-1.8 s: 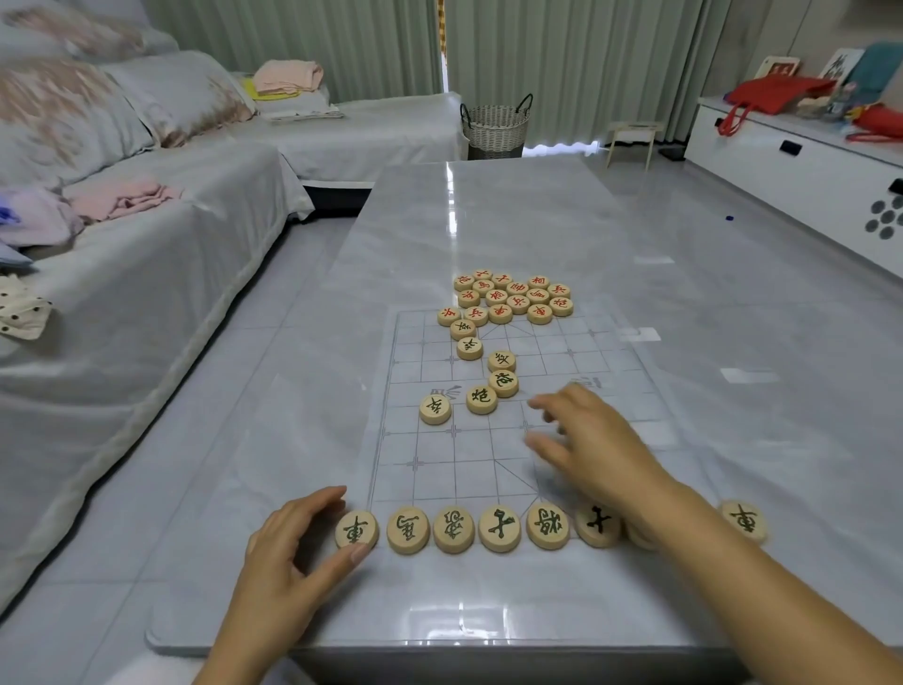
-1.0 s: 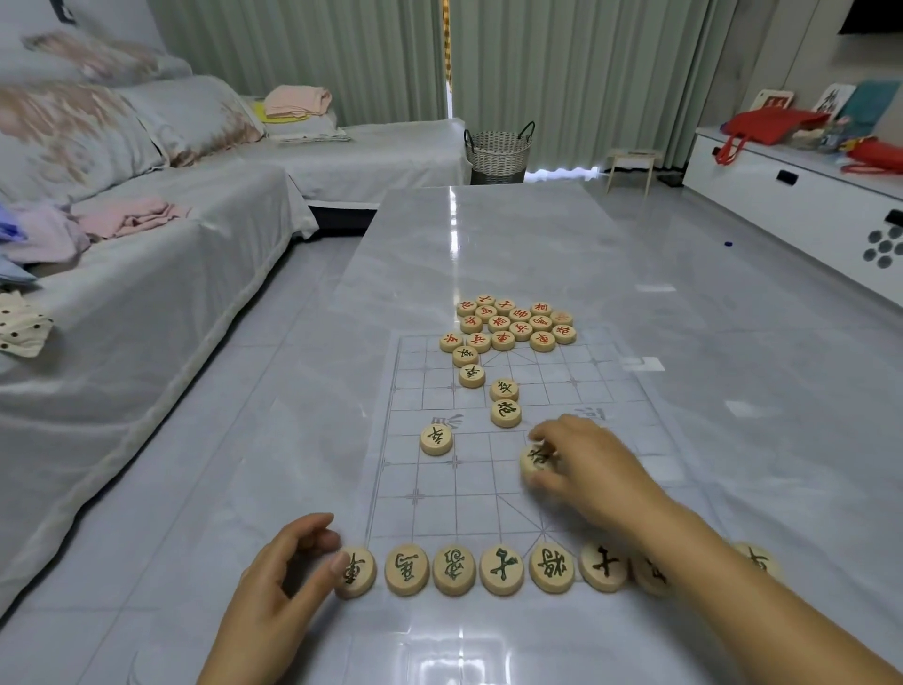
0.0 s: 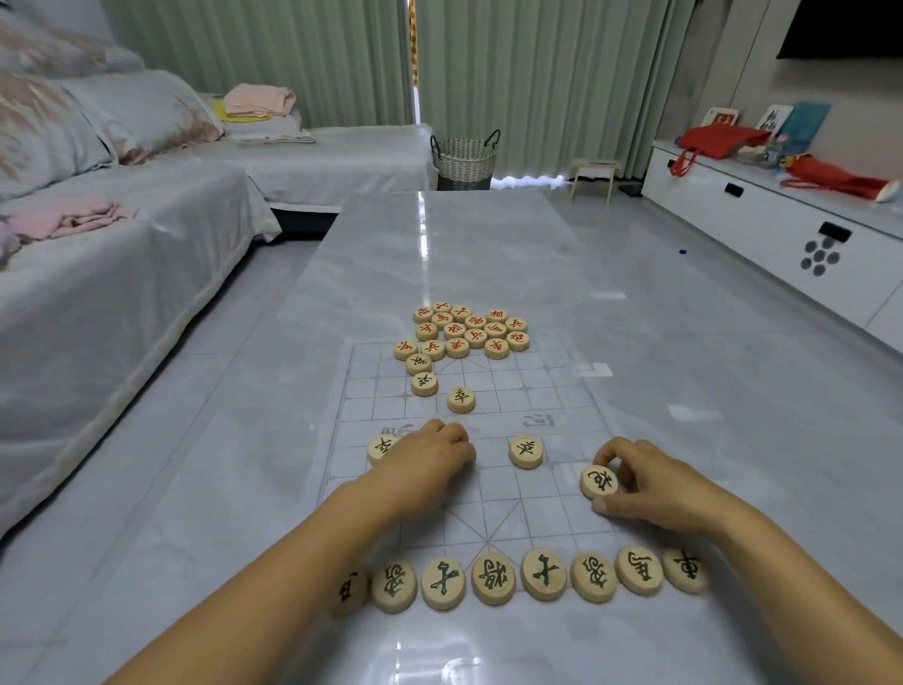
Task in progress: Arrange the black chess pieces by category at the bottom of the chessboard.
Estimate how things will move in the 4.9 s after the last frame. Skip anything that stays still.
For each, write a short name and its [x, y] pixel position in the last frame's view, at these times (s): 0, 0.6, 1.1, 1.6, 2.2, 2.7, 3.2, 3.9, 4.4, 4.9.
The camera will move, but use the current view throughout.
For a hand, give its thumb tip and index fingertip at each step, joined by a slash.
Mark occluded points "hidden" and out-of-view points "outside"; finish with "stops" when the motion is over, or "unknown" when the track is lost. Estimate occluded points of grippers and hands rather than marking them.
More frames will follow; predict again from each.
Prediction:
black cannon chess piece: [598, 482] [600, 482] [601, 484] [616, 468] [598, 489] stops
black cannon chess piece: hidden [391, 494] [370, 501] [346, 501] [335, 505] [345, 503] [358, 504] stops
black soldier chess piece: [526, 451] [526, 451] [526, 451] [526, 451] [526, 451] [526, 451] [526, 451] [526, 451] [525, 451] [627, 442]
left hand: [452, 464]/[472, 451] [396, 502]/[390, 465] [335, 493]/[348, 471] [359, 512]/[359, 474] [332, 525]/[334, 476] [353, 511]/[351, 471] [361, 513]/[371, 472] [366, 524]/[364, 465] [402, 443]/[400, 417] [479, 411]/[472, 384]
right hand: [587, 504]/[590, 469] [582, 508]/[582, 465] [598, 504]/[587, 470] [607, 482]/[604, 457] [593, 511]/[588, 474] [588, 505]/[585, 477] [593, 505]/[585, 475] [591, 509]/[585, 467] [522, 451]/[504, 417] [604, 446]/[619, 438]

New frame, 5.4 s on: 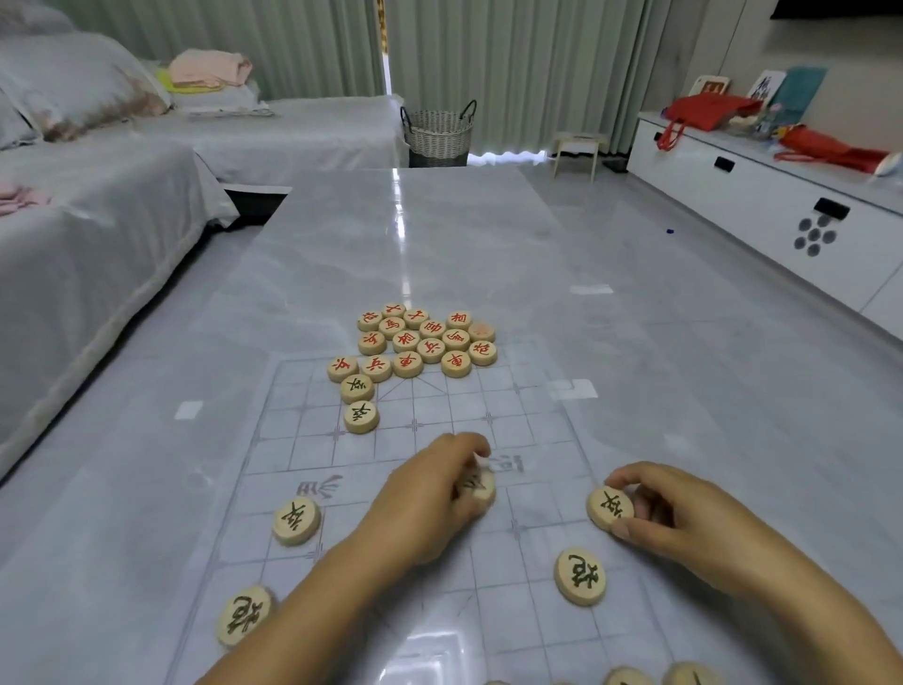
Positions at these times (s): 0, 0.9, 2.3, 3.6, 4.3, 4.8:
black soldier chess piece: [296, 520] [296, 520] [296, 520] [279, 520] [220, 526] [220, 527]
black soldier chess piece: [477, 486] [509, 519] stops
black soldier chess piece: [361, 417] [361, 417] [361, 417] [361, 417] [360, 415] [432, 386]
left hand: [491, 483]/[496, 436] [537, 538]/[508, 466] [522, 531]/[521, 480] [285, 509]/[296, 468] [234, 544]/[222, 498] [234, 542]/[220, 503]
right hand: [602, 521]/[600, 495] [605, 526]/[604, 497] [605, 528]/[603, 490] [508, 513]/[499, 485] [343, 424]/[357, 390] [411, 395]/[427, 366]

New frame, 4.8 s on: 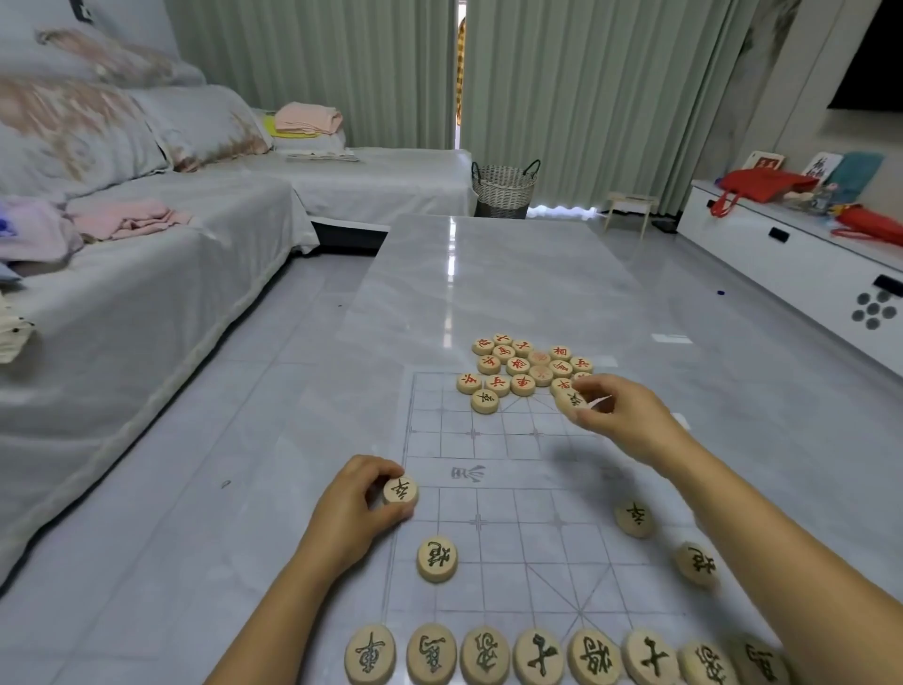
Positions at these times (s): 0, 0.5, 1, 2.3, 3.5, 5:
black soldier chess piece: [399, 491] [402, 495] [405, 494] [479, 519] stops
black soldier chess piece: [570, 400] [560, 516] stops
black soldier chess piece: [485, 401] [485, 401] [485, 401] [485, 401] [446, 445] [396, 509]
left hand: [412, 504]/[405, 471] [412, 505]/[408, 473] [415, 508]/[411, 475] [472, 501]/[462, 460] [369, 455]/[380, 470] [409, 539]/[412, 486]
right hand: [562, 403]/[567, 384] [553, 520]/[541, 483] [555, 530]/[544, 486] [554, 527]/[543, 488] [447, 441]/[443, 411] [746, 529]/[741, 506]

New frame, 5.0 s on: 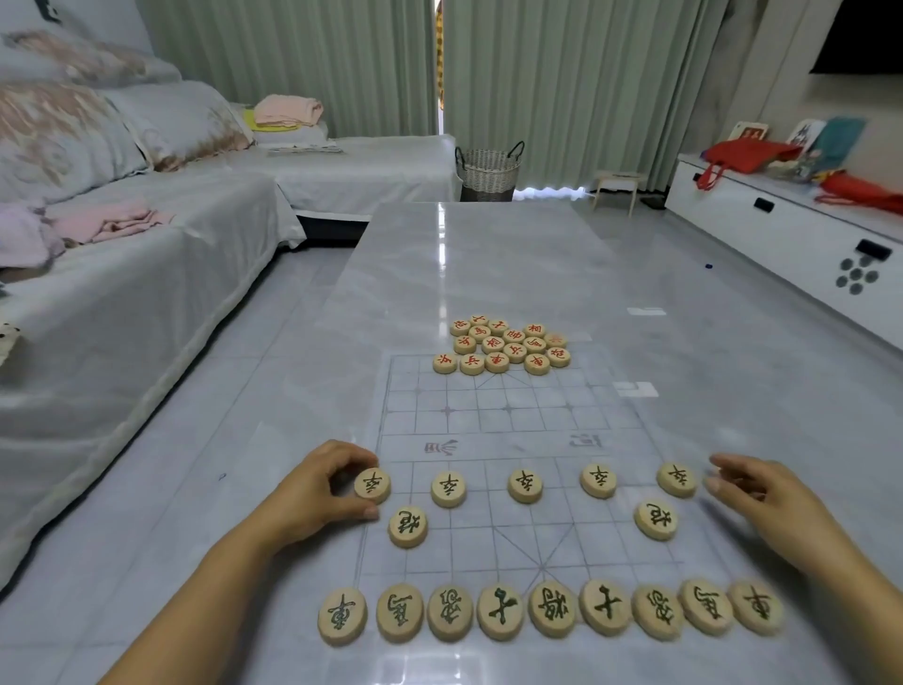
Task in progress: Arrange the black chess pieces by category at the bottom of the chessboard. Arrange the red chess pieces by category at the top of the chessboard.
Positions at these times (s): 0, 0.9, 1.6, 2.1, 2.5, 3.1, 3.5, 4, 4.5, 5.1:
red chariot chess piece: [497, 362] [497, 362] [497, 362] [497, 362] [497, 362] [498, 364] [453, 382] [447, 381] stops
red soldier chess piece: [515, 352] [515, 352] [515, 352] [515, 352] [515, 352] [526, 372] [539, 377] stops
red chariot chess piece: [536, 363] [536, 363] [536, 363] [536, 363] [536, 363] [548, 380] [561, 390] stops
red cannon chess piece: [559, 356] [559, 356] [559, 356] [556, 353] [588, 384] stops
red soldier chess piece: [464, 345] [464, 345] [464, 345] [464, 345] [464, 345] [441, 344] [424, 343] [411, 338] stops
red general chess piece: [514, 336] [514, 336] [514, 336] [514, 336] [514, 336] [510, 348] [500, 352] stops
left hand: [381, 509]/[381, 460] [376, 504]/[377, 464] [393, 402]/[393, 389] [459, 375]/[441, 348] [455, 371]/[446, 348] [514, 353]/[513, 323] [462, 381]/[466, 363] [457, 379]/[462, 359] [455, 379]/[451, 362] [451, 373]/[445, 363]
right hand: [700, 483]/[697, 463] [667, 497]/[669, 459] [631, 390]/[621, 384] [547, 362]/[553, 341] [525, 326]/[531, 318] [505, 349]/[508, 348] [493, 347]/[493, 336] [489, 348]/[492, 335] [488, 320]/[491, 307] [475, 319]/[478, 308]

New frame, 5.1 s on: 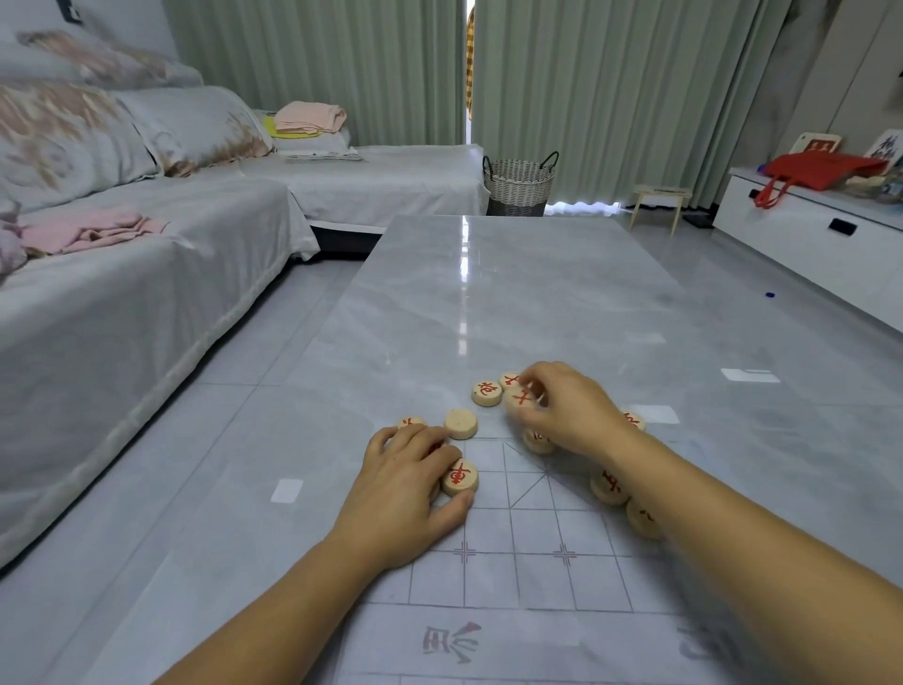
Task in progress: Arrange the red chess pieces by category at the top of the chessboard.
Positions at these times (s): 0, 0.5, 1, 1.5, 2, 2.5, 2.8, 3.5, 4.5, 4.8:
red chariot chess piece: [460, 479] [458, 477] hidden hidden hidden hidden hidden hidden [466, 504] [466, 504]
red advisor chess piece: [511, 381] [511, 381] [511, 381] [511, 381] [511, 381] [527, 388] [582, 425] [579, 439] stops
red advisor chess piece: [521, 400] [497, 437] [502, 437] stops
left hand: [474, 488]/[465, 461] [478, 490]/[467, 451] [522, 438]/[490, 411] [507, 434]/[510, 402] [513, 436]/[500, 406] [511, 439]/[499, 403] [510, 438]/[501, 402] [510, 439]/[499, 401] [450, 397]/[446, 382] [450, 422]/[440, 388]
right hand: [512, 392]/[515, 372] [489, 444]/[489, 398] [631, 448]/[623, 426] [549, 383]/[540, 357] [523, 384]/[530, 369] [517, 387]/[528, 367] [583, 432]/[559, 406] [561, 444]/[570, 419] [667, 434]/[647, 419] [661, 446]/[645, 430]

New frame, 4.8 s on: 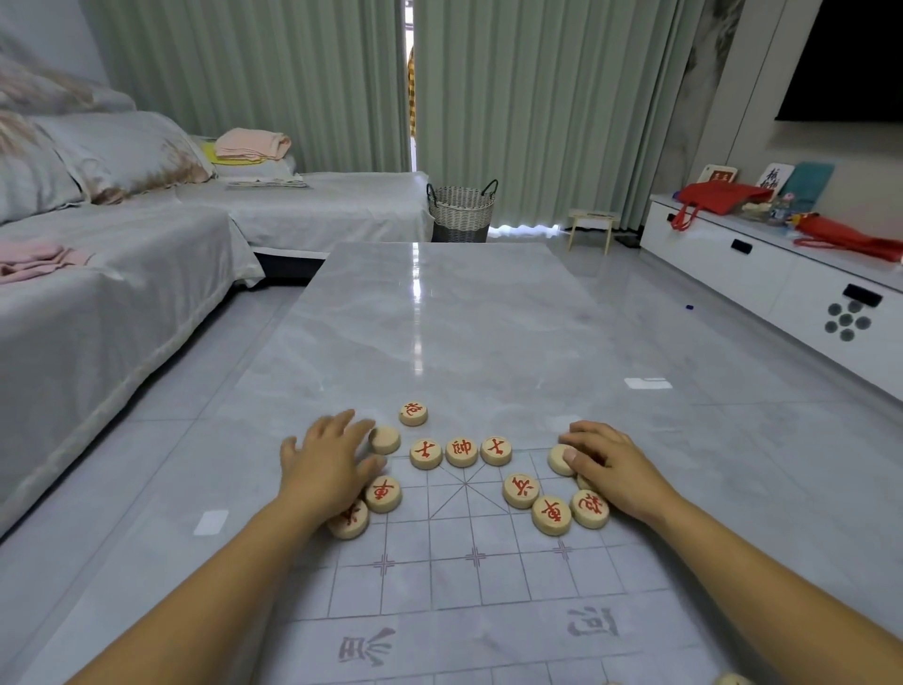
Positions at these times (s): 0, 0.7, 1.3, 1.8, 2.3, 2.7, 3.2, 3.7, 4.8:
red soldier chess piece: [348, 520] [318, 607] stops
red horse chess piece: [385, 439] [368, 446] [385, 486] [430, 583] [448, 594] stops
red elephant chess piece: [563, 459] [563, 459] [570, 471] [552, 508] [556, 591] [556, 591] [552, 563] [536, 444] [519, 454]
left hand: [376, 443]/[368, 410] [376, 446]/[361, 411] [372, 488]/[393, 473] [416, 542]/[429, 544] [464, 613]/[457, 552] [469, 618]/[456, 552] [225, 524]/[253, 516] [212, 521]/[233, 516] [211, 521]/[233, 512]
right hand: [565, 450]/[555, 437] [575, 459]/[563, 458] [561, 471]/[560, 460] [540, 490]/[548, 490] [570, 547]/[561, 540] [600, 455]/[577, 439] [532, 566]/[534, 550] [524, 451]/[529, 428] [427, 498]/[419, 490]

